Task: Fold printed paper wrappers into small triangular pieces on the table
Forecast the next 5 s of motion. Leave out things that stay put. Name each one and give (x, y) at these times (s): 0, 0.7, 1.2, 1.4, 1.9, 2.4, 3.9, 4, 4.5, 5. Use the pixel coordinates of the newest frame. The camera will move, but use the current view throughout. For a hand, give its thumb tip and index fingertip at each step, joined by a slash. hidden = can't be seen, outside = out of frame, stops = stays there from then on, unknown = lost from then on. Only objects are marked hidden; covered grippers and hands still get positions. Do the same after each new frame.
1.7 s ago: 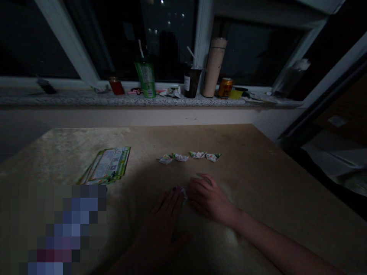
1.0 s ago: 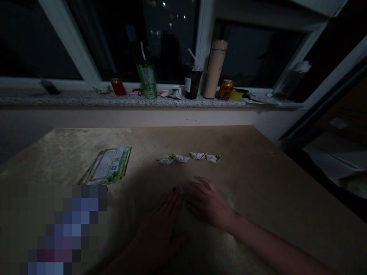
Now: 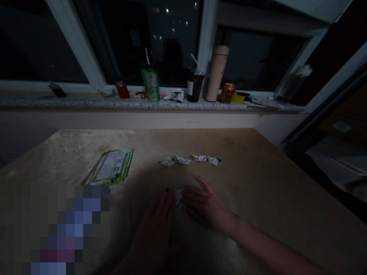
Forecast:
folded green and white printed paper wrapper: (179, 199) (179, 195) (189, 195) (191, 195) (192, 198) (185, 202) (183, 196) stops
left hand: (186, 242)/(177, 199) (176, 203)/(178, 189) (184, 214)/(187, 193) (184, 217)/(187, 194) (181, 216)/(192, 204) (176, 208)/(186, 201) (179, 202)/(183, 195) (180, 201)/(181, 196) (181, 196)/(179, 195) (180, 194)/(178, 189)
right hand: (188, 209)/(180, 203) (188, 205)/(182, 199) (192, 201)/(189, 192) (193, 202)/(187, 191) (196, 202)/(187, 197) (196, 202)/(184, 199) (188, 200)/(189, 199) (190, 199)/(192, 198) (190, 194)/(190, 194) (190, 193)/(190, 194)

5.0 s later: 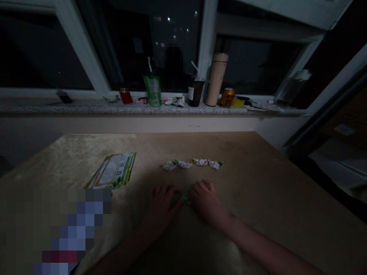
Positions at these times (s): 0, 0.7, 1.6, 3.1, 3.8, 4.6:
left hand: (181, 199)/(179, 193) (198, 248)/(192, 208) (194, 241)/(189, 206) (198, 241)/(193, 204) stops
right hand: (191, 197)/(191, 198) (191, 198)/(191, 198) (191, 197)/(191, 197) (195, 202)/(197, 197) (199, 201)/(196, 197) (195, 201)/(195, 200)

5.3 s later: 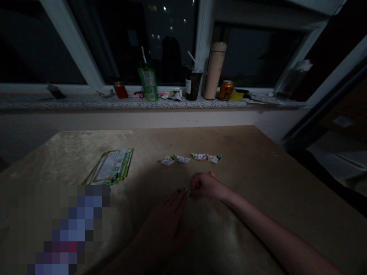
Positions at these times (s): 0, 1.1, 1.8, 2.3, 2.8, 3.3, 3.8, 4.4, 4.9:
folded green and white printed paper wrapper: (186, 191) (184, 192) (179, 192) (180, 189) (182, 190) (181, 192) (182, 193) (179, 196) (177, 195)
left hand: (190, 230)/(189, 198) (179, 205)/(181, 196) (176, 198)/(180, 189) (177, 201)/(179, 183) (181, 203)/(183, 186) (180, 202)/(182, 189) (181, 205)/(182, 191) (177, 200)/(181, 190) (176, 195)/(179, 186)
right hand: (190, 196)/(193, 193) (191, 196)/(194, 194) (182, 196)/(186, 193) (181, 195)/(184, 196) (181, 197)/(183, 196) (181, 198)/(183, 193) (181, 200)/(184, 196) (183, 199)/(180, 194) (183, 195)/(175, 190)

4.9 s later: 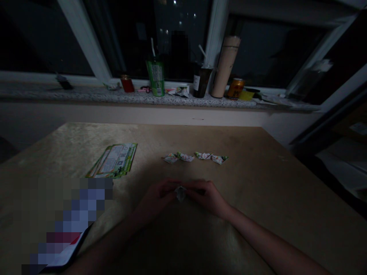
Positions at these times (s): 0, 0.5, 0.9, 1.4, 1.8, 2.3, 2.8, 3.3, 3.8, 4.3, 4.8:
folded green and white printed paper wrapper: (180, 193) (181, 192) (180, 189) (180, 190) (181, 196) (182, 196) (186, 207) (186, 203) (188, 205) (186, 193) (183, 192)
left hand: (178, 193)/(181, 184) (175, 189)/(181, 183) (183, 193)/(179, 177) (184, 201)/(184, 192) (183, 205)/(182, 207) (185, 204)/(182, 217) (189, 215)/(187, 227) (189, 211)/(186, 223) (185, 199)/(185, 212) (181, 192)/(185, 196) (179, 190)/(178, 196)
right hand: (186, 194)/(178, 188) (187, 191)/(181, 188) (188, 191)/(182, 190) (187, 191)/(187, 185) (181, 200)/(189, 203) (184, 197)/(189, 208) (181, 202)/(187, 216) (184, 190)/(190, 204) (185, 191)/(189, 204) (181, 205)/(187, 211) (181, 206)/(189, 212)

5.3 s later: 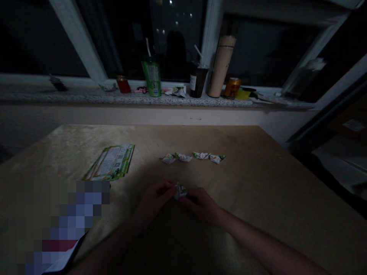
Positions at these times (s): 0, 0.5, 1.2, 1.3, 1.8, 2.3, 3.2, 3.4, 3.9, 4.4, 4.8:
folded green and white printed paper wrapper: (181, 191) (181, 194) (182, 194) (182, 194) (181, 194) (181, 193) (181, 182) (181, 182) (178, 183) (177, 188) (179, 187)
left hand: (177, 189)/(176, 194) (179, 193)/(178, 197) (180, 194)/(183, 194) (180, 194)/(183, 194) (179, 193)/(183, 193) (179, 189)/(182, 188) (171, 183)/(170, 191) (170, 183)/(169, 190) (174, 186)/(173, 177) (179, 192)/(178, 192) (179, 190)/(179, 197)
right hand: (179, 199)/(188, 210) (180, 196)/(182, 194) (182, 195)/(185, 197) (182, 194)/(184, 197) (183, 193)/(185, 197) (184, 190)/(187, 194) (192, 181)/(193, 184) (191, 180)/(194, 184) (191, 181)/(197, 188) (184, 193)/(184, 188) (185, 189)/(187, 192)

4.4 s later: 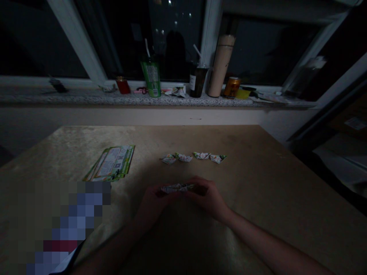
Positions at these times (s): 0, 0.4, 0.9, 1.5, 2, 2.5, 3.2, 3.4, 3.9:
folded green and white printed paper wrapper: (177, 188) (180, 188) (179, 190) (182, 196) (184, 197) (181, 198) (182, 188) stops
left hand: (179, 192)/(179, 192) (179, 190)/(180, 197) (182, 195)/(183, 201) (184, 201)/(182, 210) (187, 203)/(185, 210) (186, 202)/(184, 219) (179, 193)/(186, 196) (171, 185)/(179, 183) (178, 189)/(182, 184)
right hand: (185, 193)/(184, 188) (186, 189)/(187, 193) (184, 192)/(187, 196) (184, 201)/(183, 210) (184, 201)/(186, 210) (185, 194)/(189, 206) (191, 184)/(187, 189) (191, 184)/(188, 183) (190, 186)/(184, 183)

